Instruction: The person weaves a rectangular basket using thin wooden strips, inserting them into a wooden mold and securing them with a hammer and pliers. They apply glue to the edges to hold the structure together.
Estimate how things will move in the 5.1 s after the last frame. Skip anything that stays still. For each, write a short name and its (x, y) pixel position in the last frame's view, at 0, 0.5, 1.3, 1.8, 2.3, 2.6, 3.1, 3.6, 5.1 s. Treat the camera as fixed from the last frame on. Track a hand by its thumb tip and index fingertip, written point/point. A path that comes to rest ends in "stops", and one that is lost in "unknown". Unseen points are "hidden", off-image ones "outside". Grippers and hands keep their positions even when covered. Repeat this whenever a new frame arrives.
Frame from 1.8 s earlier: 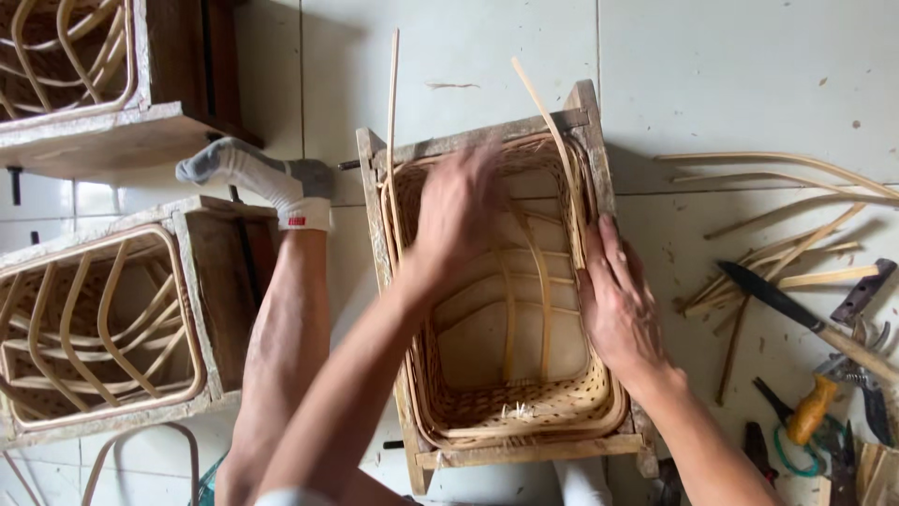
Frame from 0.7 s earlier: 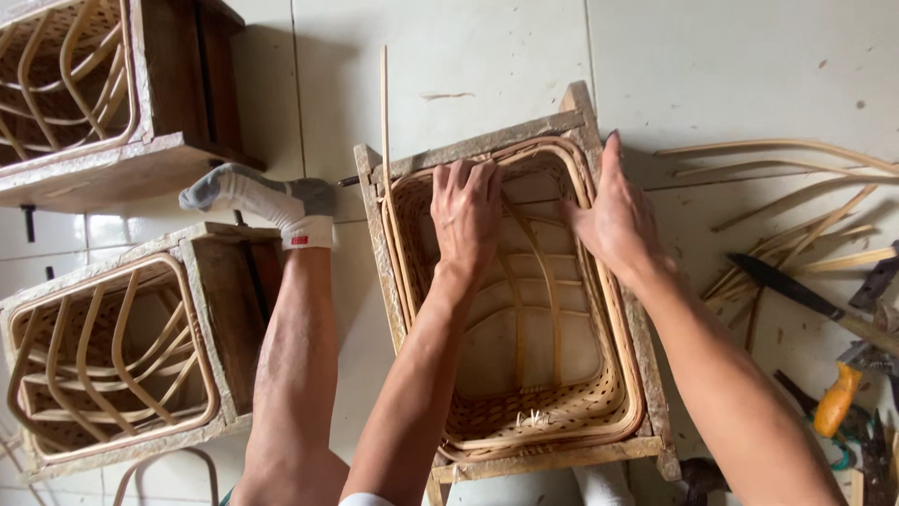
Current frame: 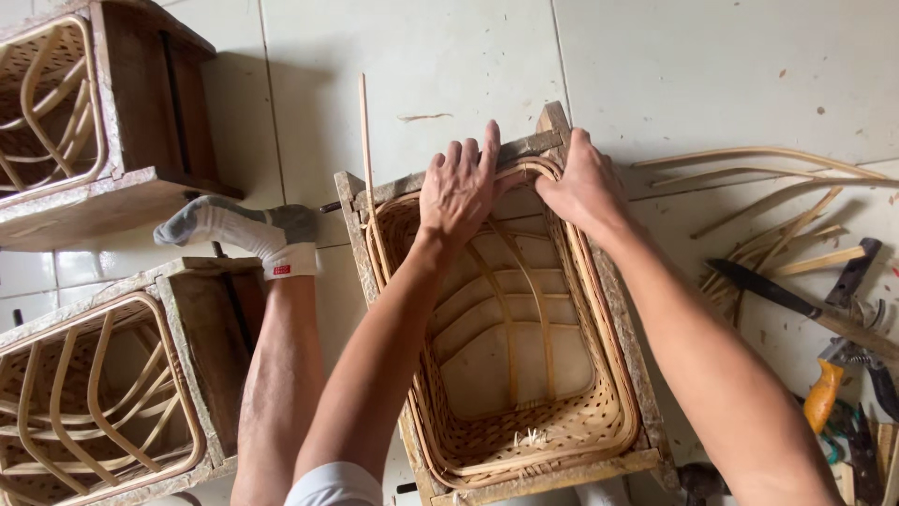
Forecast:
long thin wooden rim strip: (541, 464) (542, 462) (533, 437) (527, 439) (521, 447) stops
left hand: (516, 184)/(488, 123) (532, 175)/(488, 152) (393, 247)/(360, 197) (386, 255)/(355, 204) (385, 253)/(357, 207) (391, 254)/(357, 211) (390, 221)/(352, 199) (389, 224)/(353, 199) (384, 223)/(339, 192)
right hand: (553, 194)/(583, 146) (555, 182)/(569, 159) (446, 449)/(454, 438) (445, 463)/(451, 451) (400, 142)/(393, 121) (436, 186)/(458, 181) (415, 196)/(413, 185) (390, 198)/(383, 184) (502, 422)/(499, 396)

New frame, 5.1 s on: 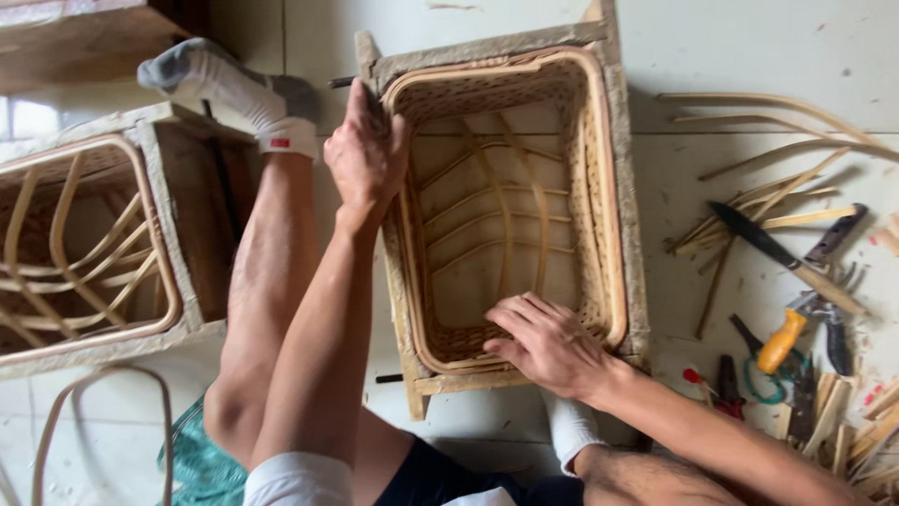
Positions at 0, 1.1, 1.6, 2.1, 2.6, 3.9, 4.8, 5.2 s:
long thin wooden rim strip: (520, 354) (533, 355) (535, 362) (518, 354) (499, 362) (541, 358) (538, 353) (537, 348)
yellow-handled pruning shears: (804, 316) (804, 316) (804, 316) (804, 316) (804, 316) (822, 393) (536, 194) (529, 165)
wooden-handled knife: (784, 259) hidden hidden hidden (740, 256) (803, 317) hidden hidden
left hand: (398, 120)/(353, 76) (402, 125)/(365, 91) (463, 92)/(485, 70) (440, 103)/(472, 66) (438, 79)/(439, 79) (472, 84)/(499, 58) (477, 74)/(498, 57) (471, 83)/(501, 47)
right hand: (502, 333)/(501, 310) (542, 75)/(547, 76) (544, 73)/(547, 76) (743, 125)/(770, 85) (789, 296)/(821, 275) (826, 328)/(804, 278) (516, 211)/(510, 222) (508, 186)/(519, 199)

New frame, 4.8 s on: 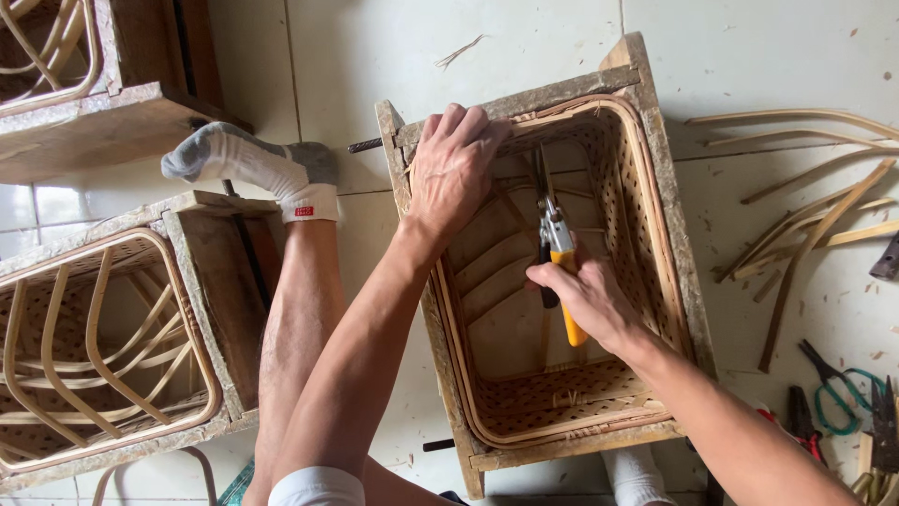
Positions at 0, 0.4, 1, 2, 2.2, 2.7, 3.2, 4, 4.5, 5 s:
long thin wooden rim strip: (579, 427) (578, 425) (573, 425) (554, 405) (543, 398) (534, 415) (594, 186) (587, 149) (581, 158) (549, 426)
yellow-handled pruning shears: (556, 242) (544, 215) (540, 199) (825, 291) (824, 295) (822, 308) stops
left hand: (487, 142)/(507, 124) (481, 150)/(508, 115) (478, 145)/(503, 119) (488, 151)/(484, 137) (479, 145)/(472, 135) (468, 155)/(460, 139) (478, 166)/(469, 137) (480, 165)/(486, 154) (489, 170)/(483, 155) (490, 169)/(490, 157)
right hand: (539, 269)/(533, 274) (528, 245)/(540, 254) (527, 235)/(546, 257) (787, 310)/(848, 281) (794, 281)/(839, 242) (484, 120)/(473, 140) (498, 143)/(507, 150) (505, 150)/(514, 149) (494, 150)/(508, 161) (570, 154)/(604, 112)

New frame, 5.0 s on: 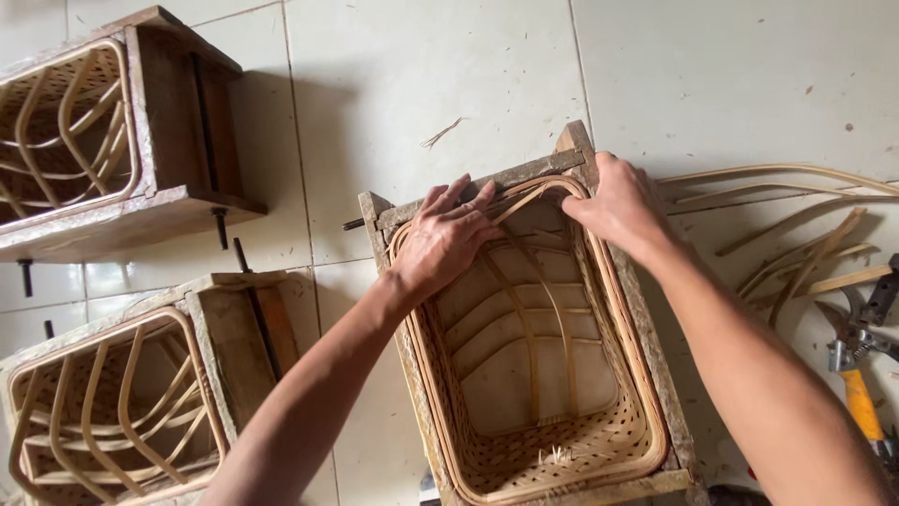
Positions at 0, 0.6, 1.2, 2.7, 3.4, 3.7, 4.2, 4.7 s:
hammer: outside outside outside (764, 441) (691, 442) (572, 442) (593, 473) (647, 205)
left hand: (497, 229)/(497, 217) (501, 224)/(493, 217) (493, 221)/(483, 217) (490, 229)/(485, 221) (492, 224)/(489, 220) (491, 220)/(480, 211) stops
right hand: (573, 210)/(603, 169) (676, 448)/(661, 442) (679, 457)/(686, 439) (809, 493)/(809, 454) (713, 482)/(721, 462) (580, 491)/(572, 453) outside/(596, 465) (636, 222)/(636, 230)

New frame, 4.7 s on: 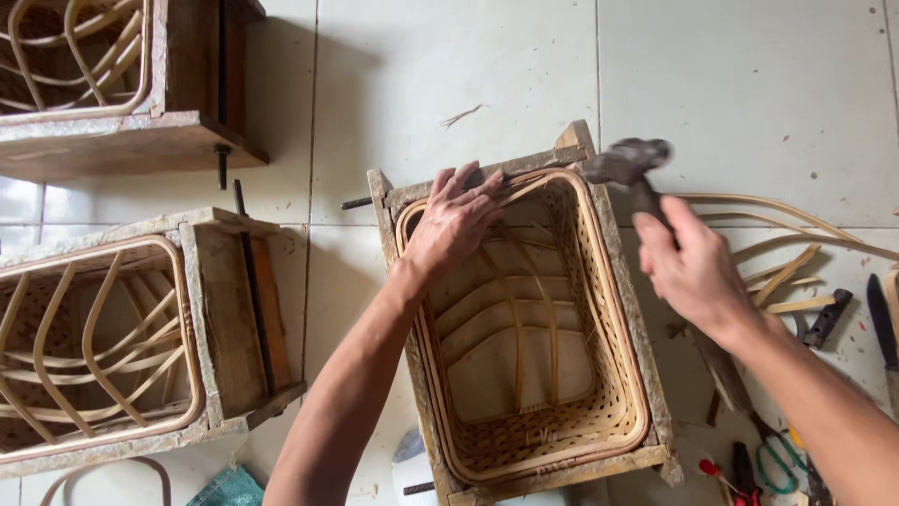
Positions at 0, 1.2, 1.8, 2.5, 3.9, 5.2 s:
long thin wooden rim strip: (555, 465) (559, 472) (555, 464) (553, 469) (570, 469) (573, 474)
hammer: (653, 218) (679, 316) stops
left hand: (498, 214)/(496, 201) (478, 226)/(492, 206) (487, 231)/(487, 224) (474, 231)/(489, 216) (485, 222)/(482, 197) (489, 210)/(484, 181)
right hand: (643, 231)/(639, 239) (668, 262)/(672, 253) (399, 237)/(415, 242) (419, 296)/(434, 281) (509, 289)/(502, 277) (613, 282)/(575, 266)

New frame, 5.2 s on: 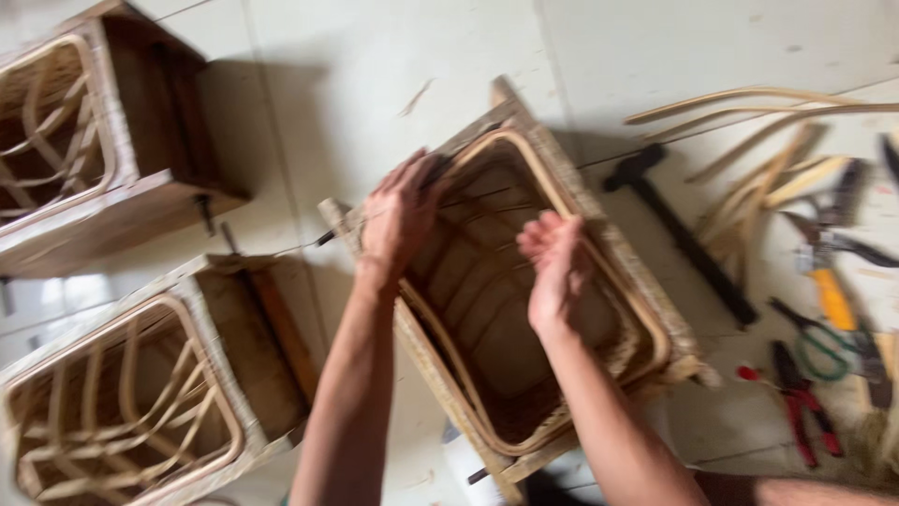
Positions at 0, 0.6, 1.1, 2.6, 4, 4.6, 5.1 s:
rectangular wooden mold: (513, 292) (513, 292) (513, 292) (513, 292) (513, 292) (492, 301) (532, 294)
woven rectangular basket: (515, 292) (515, 292) (515, 292) (515, 292) (515, 292) (492, 302) (530, 295)
long thin wooden rim strip: (583, 417) (583, 382) (576, 392) (558, 410) (561, 405) (597, 366) (639, 328)
hammer: (684, 233) (684, 233) (684, 233) (684, 233) (684, 233) (684, 233) (697, 215)
short curved wooden strip: (744, 93) (737, 92) (807, 24) (586, 242) (542, 233) (537, 209) (537, 209)
left hand: (444, 182)/(432, 155) (431, 181)/(413, 152) (434, 178)/(431, 151) (435, 182)/(429, 158) (425, 190)/(426, 146) (374, 260)/(334, 258) (385, 284)/(353, 299)
right hand: (582, 220)/(546, 214) (650, 110)/(644, 92) (696, 2)/outside (502, 127)/(493, 105) (497, 228)/(490, 178) (681, 293)/(669, 254) (649, 192)/(670, 175)

